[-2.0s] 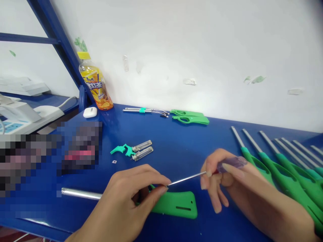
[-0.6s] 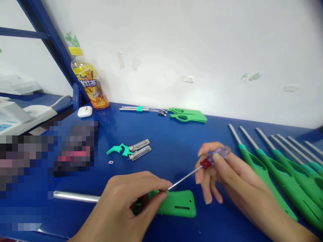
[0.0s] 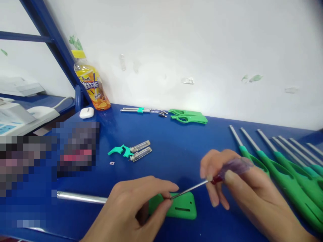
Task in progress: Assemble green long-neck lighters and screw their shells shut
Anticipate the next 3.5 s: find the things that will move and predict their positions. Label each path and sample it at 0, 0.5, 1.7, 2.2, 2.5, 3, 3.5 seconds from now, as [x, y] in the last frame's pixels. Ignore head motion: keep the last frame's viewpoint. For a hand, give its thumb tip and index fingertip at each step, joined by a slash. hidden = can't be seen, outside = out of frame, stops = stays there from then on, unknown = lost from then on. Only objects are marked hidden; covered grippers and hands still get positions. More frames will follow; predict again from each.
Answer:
green long-neck lighter: [155, 203] [155, 203] [166, 199] stops
screwdriver with purple and red handle: [216, 178] [257, 194] [211, 185] [211, 183] [210, 180] [214, 188] [224, 197]
right hand: [219, 171]/[210, 183] [235, 206]/[285, 163] [201, 196]/[214, 161] [199, 193]/[214, 158] [198, 191]/[214, 153] [201, 197]/[224, 169] [224, 207]/[247, 187]

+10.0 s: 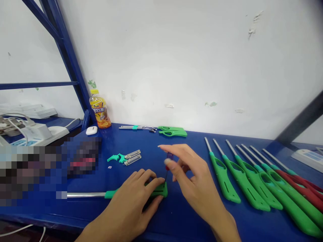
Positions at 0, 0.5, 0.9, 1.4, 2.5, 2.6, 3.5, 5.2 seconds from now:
screwdriver with purple and red handle: [168, 166] [169, 167] [169, 166] [174, 163] [178, 157] [175, 159] [171, 153] [170, 166]
right hand: [167, 160]/[158, 150] [163, 164]/[157, 162] [169, 159]/[160, 148] [166, 157]/[167, 160] [178, 156]/[172, 155] [175, 159]/[170, 159] [175, 172]/[160, 167] unknown

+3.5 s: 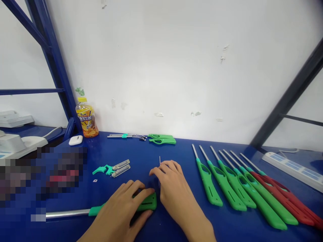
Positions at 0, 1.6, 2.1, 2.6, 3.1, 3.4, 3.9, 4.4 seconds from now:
green long-neck lighter: [144, 204] hidden [117, 197] [148, 182] [127, 174] [128, 173] [126, 173] [125, 174]
screwdriver with purple and red handle: [160, 161] [159, 175] stops

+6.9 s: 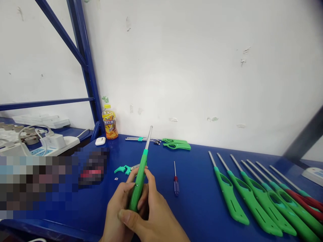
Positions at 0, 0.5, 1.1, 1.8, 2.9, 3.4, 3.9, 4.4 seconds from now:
left hand: [137, 182]/[139, 179] [140, 184]/[142, 171] [142, 183]/[145, 171] stops
right hand: [122, 219]/[141, 168] [135, 211]/[139, 169] [135, 204]/[140, 167] [133, 206]/[139, 167] [132, 208]/[138, 167] [132, 208]/[138, 168] stops

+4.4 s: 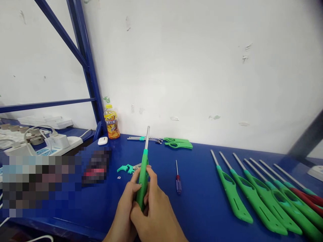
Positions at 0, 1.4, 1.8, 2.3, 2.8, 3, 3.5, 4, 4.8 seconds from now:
left hand: [144, 182]/[145, 166] [150, 180]/[150, 175] [150, 180]/[149, 172] [150, 179]/[144, 168] [151, 178]/[145, 164] [151, 178]/[143, 163] [150, 179]/[146, 165] [150, 180]/[145, 167] [149, 181]/[143, 168]

